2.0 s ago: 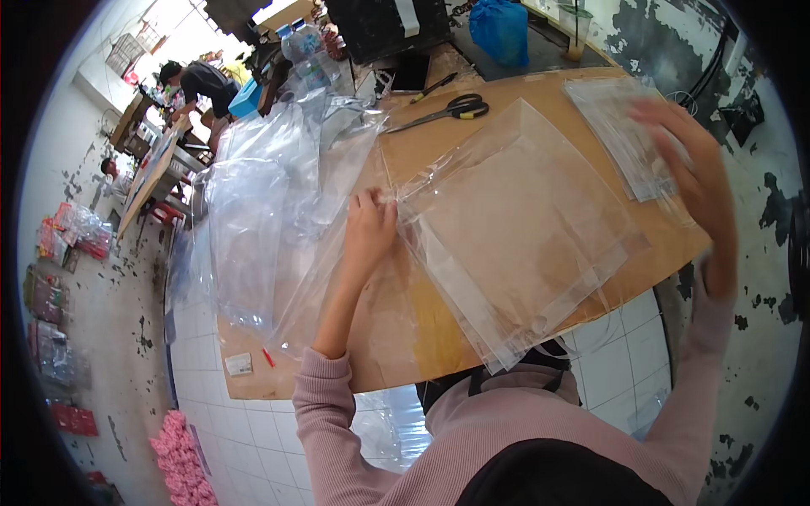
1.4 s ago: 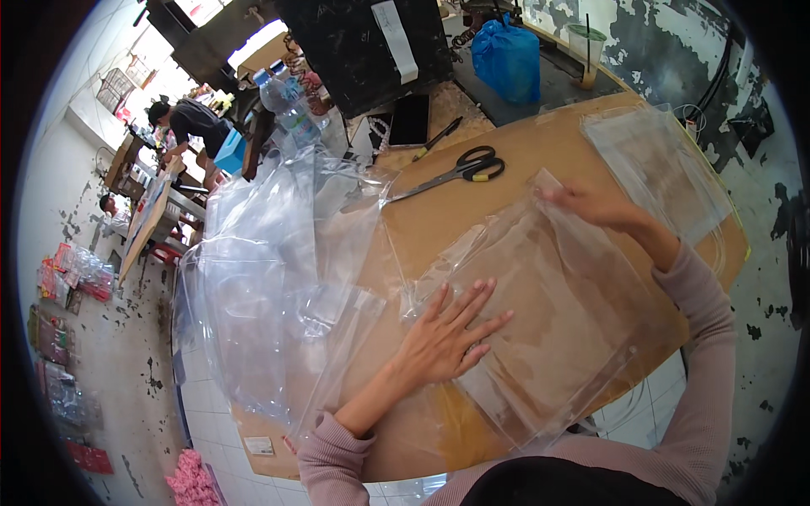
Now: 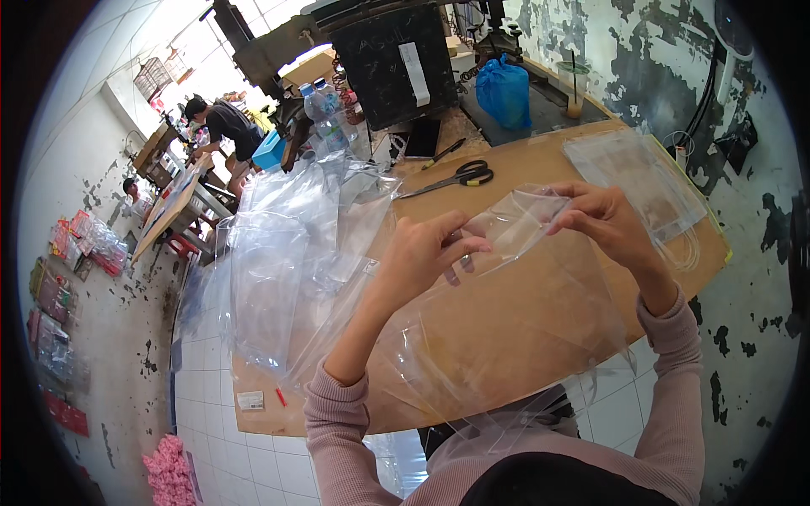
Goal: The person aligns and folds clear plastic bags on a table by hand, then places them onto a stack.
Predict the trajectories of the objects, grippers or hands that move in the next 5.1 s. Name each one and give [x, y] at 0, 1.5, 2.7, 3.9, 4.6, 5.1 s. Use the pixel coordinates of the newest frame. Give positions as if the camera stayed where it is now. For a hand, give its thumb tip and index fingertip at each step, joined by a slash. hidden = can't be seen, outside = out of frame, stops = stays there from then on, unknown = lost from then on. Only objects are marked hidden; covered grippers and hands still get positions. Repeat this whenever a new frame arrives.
clear plastic bag with handles: [513, 316] [537, 309] [539, 199] [507, 218] [517, 240] [530, 279]
left hand: [484, 242]/[475, 230] [469, 232]/[465, 252] [423, 122]/[370, 36] [378, 186]/[380, 188] [384, 264]/[356, 242] [422, 275]/[408, 249]
right hand: [558, 213]/[554, 230] [549, 167]/[544, 171] [534, 96]/[558, 86] [608, 113]/[605, 122] [617, 80]/[625, 89] [542, 156]/[542, 147]

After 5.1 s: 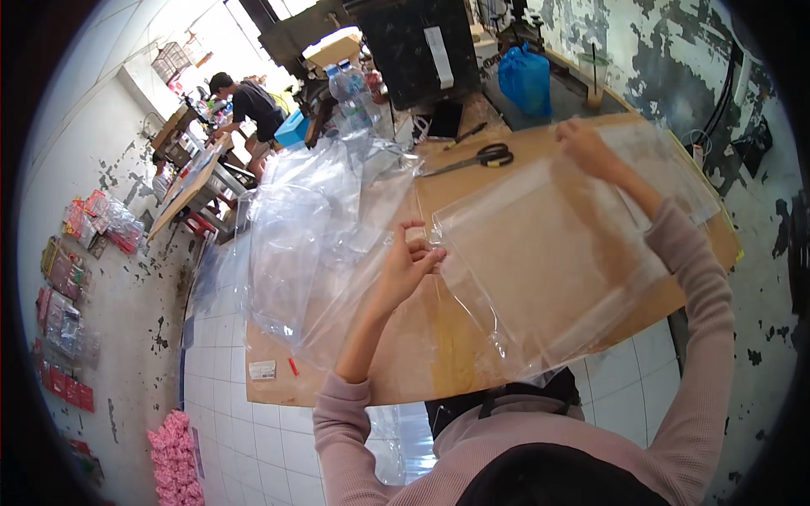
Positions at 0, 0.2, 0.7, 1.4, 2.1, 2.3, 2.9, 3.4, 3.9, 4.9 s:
clear plastic bag with handles: [544, 259] [527, 283] [524, 275] [524, 267] [522, 280] [527, 282] [528, 281] [525, 280] [524, 282] [511, 295]
left hand: [441, 249]/[428, 224] [443, 266]/[430, 252] [441, 271]/[435, 268] [436, 275]/[433, 269] [419, 286]/[423, 274] [427, 272]/[431, 265] [426, 266]/[428, 271] [425, 274]/[424, 280] [430, 256]/[421, 265] [446, 229]/[445, 238]
right hand: [559, 143]/[560, 135] [511, 175]/[511, 162] [449, 232]/[455, 230] [446, 232]/[454, 227] [436, 243]/[445, 242] [438, 240]/[449, 241] [430, 233]/[444, 240] [431, 236]/[441, 241] [430, 257]/[431, 241] [550, 193]/[553, 201]

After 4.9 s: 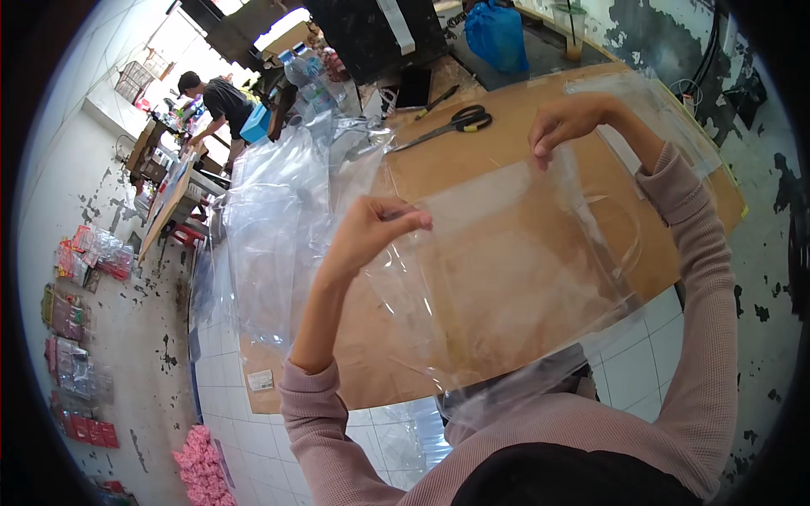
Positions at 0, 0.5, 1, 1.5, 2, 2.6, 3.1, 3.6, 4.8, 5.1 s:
clear plastic bag with handles: [506, 278] [418, 57] [477, 240] [488, 244] [513, 274] [491, 266] [496, 267] [503, 250] [501, 269] [499, 268]
left hand: [423, 213]/[424, 223] [302, 139]/[305, 85] [465, 340]/[482, 306] [483, 364]/[503, 333] [483, 382]/[525, 355] [505, 384]/[535, 355] [499, 388]/[533, 358] [496, 387]/[527, 355] [404, 230]/[394, 234] [384, 206]/[394, 219]
right hand: [539, 157]/[543, 165] [557, 9]/outside [576, 256]/[550, 240] [609, 268]/[586, 251] [482, 247]/[471, 237] [401, 242]/[418, 234] [400, 240]/[404, 232] [422, 302]/[401, 254] [439, 197]/[451, 196] [440, 193]/[447, 192]

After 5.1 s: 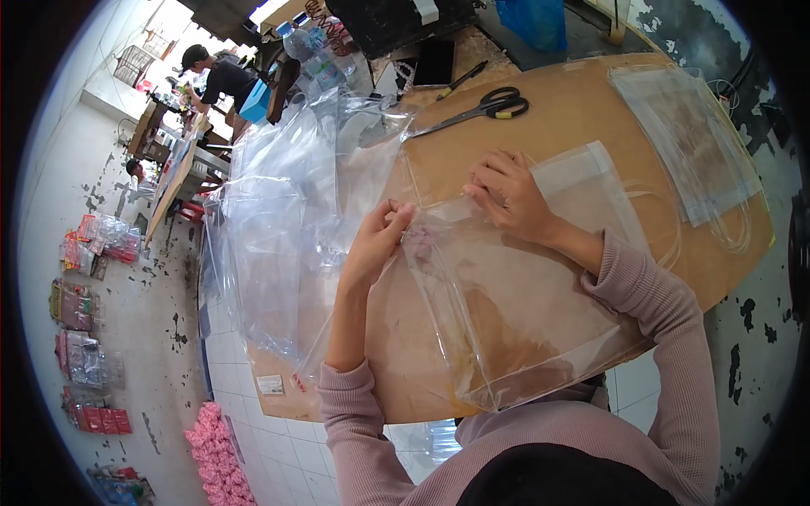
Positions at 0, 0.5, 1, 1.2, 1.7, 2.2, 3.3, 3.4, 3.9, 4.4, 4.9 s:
clear plastic bag with handles: [525, 278] [523, 278] [556, 289] [581, 305] [631, 355] hidden [694, 140] [692, 137] [713, 190] stops
clear plastic bag with handles: [259, 259] [259, 259] [259, 259] [259, 259] [259, 259] [259, 259] [259, 259] [259, 259] [259, 259] [257, 282] [172, 324]
left hand: [400, 200]/[410, 213] [428, 226]/[434, 227] [469, 241]/[459, 194] [485, 248]/[466, 192] [482, 239]/[464, 198] [720, 121]/[736, 92] [674, 153]/[668, 122] [675, 151]/[669, 120] [401, 166]/[384, 140] [215, 237]/[210, 228] [127, 146]/[112, 109]
right hand: [466, 192]/[474, 190] [447, 219]/[448, 207] [460, 218]/[451, 186] [549, 192]/[546, 151] [625, 223]/[616, 221] [775, 158]/[767, 155] [711, 159]/[719, 139] [712, 157]/[719, 137] [713, 126]/[716, 105] [546, 114]/[520, 76] unknown

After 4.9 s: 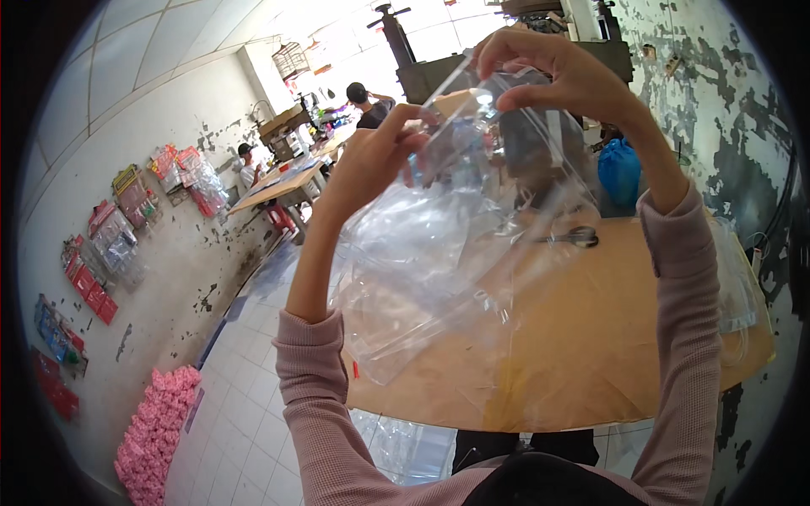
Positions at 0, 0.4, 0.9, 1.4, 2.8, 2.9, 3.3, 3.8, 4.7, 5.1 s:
clear plastic bag with handles: [462, 215] [545, 248] [597, 246] [566, 251] [559, 254] [555, 253] [598, 264] [569, 325] [557, 347] [566, 354]
left hand: [422, 139]/[426, 115] [502, 210]/[498, 190] [489, 240]/[494, 240] [470, 222]/[441, 222] [470, 236]/[460, 228] [468, 230]/[456, 227] [497, 252]/[490, 256] [485, 352]/[470, 361] [511, 392]/[508, 346] [575, 327]/[604, 319]
right hand: [501, 110]/[485, 70] [592, 96]/[609, 118] [627, 95]/[651, 127] [641, 84]/[646, 125] [653, 112]/[661, 143] [654, 107]/[662, 141] [645, 109]/[663, 142] [523, 243]/[524, 219] [596, 412]/[622, 366] [582, 421]/[598, 373]

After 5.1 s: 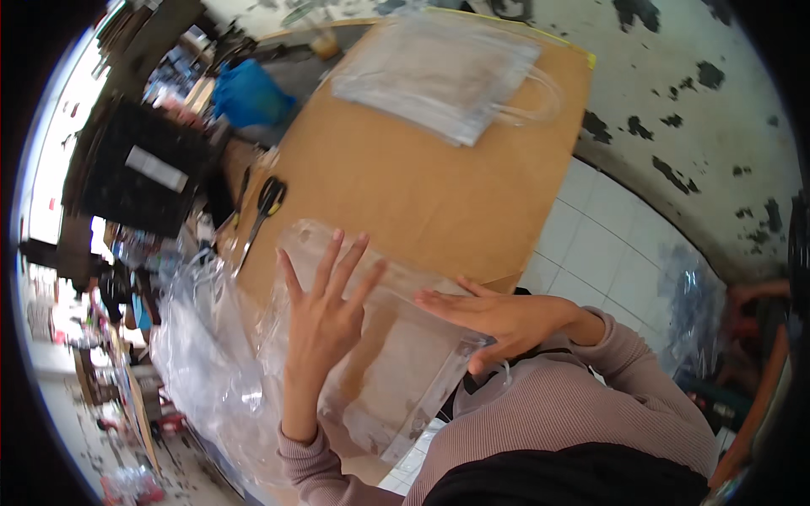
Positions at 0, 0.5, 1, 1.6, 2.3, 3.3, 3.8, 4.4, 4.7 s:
clear plastic bag with handles: [373, 335] [374, 336] [438, 354] [362, 310] [375, 319] [381, 316] [388, 304] [346, 300] [355, 305]
left hand: [351, 296]/[363, 258] [332, 301]/[333, 301] [286, 268]/[304, 245] [286, 229]/[290, 226] [378, 274]/[331, 236] [376, 263]/[340, 229] [291, 226]/[292, 217] [270, 248]/[267, 256] [269, 253]/[269, 257]
right hand: [465, 366]/[424, 298] [418, 295]/[416, 297] [396, 314]/[408, 301] [425, 286]/[429, 272] [316, 197]/[315, 217] [288, 213]/[309, 211] [292, 210]/[303, 221] [293, 218]/[282, 215] [292, 216]/[290, 215]

